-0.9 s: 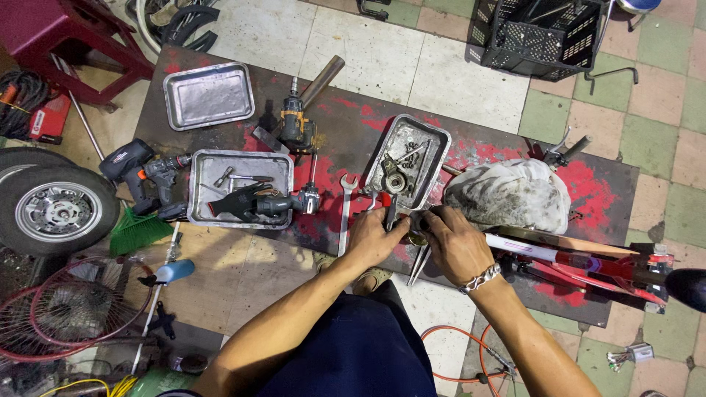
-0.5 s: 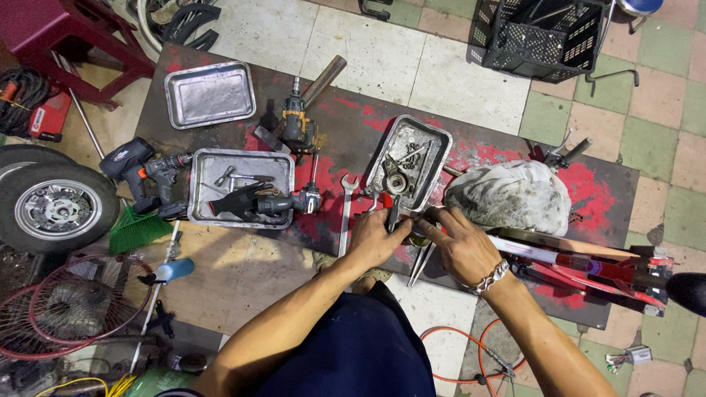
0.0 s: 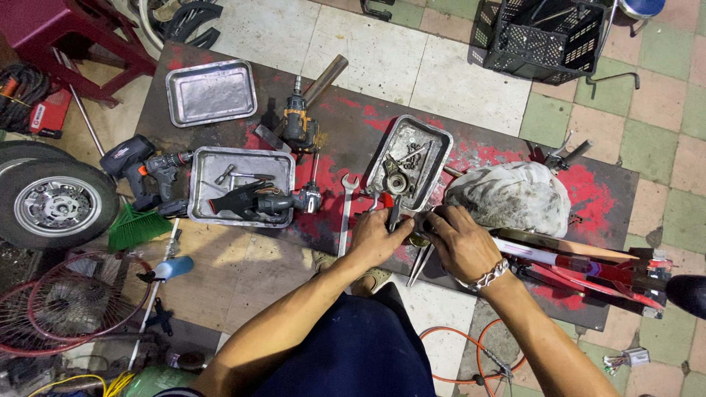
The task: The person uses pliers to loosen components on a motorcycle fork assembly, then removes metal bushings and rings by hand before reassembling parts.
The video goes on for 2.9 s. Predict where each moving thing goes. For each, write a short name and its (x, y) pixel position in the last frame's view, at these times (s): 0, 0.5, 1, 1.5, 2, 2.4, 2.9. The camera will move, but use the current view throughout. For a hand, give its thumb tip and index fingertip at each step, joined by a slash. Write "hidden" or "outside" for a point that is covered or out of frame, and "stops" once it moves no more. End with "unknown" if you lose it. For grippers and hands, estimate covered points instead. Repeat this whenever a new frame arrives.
left hand: (413, 224)/(398, 225) (412, 225)/(398, 224) (409, 225)/(394, 226) (410, 225)/(395, 226) (410, 225)/(393, 223) (409, 218)/(384, 191) (394, 205)/(381, 189)
right hand: (435, 240)/(431, 215) (427, 243)/(435, 216) (422, 241)/(436, 219) (424, 242)/(438, 222) (416, 235)/(438, 222) stops

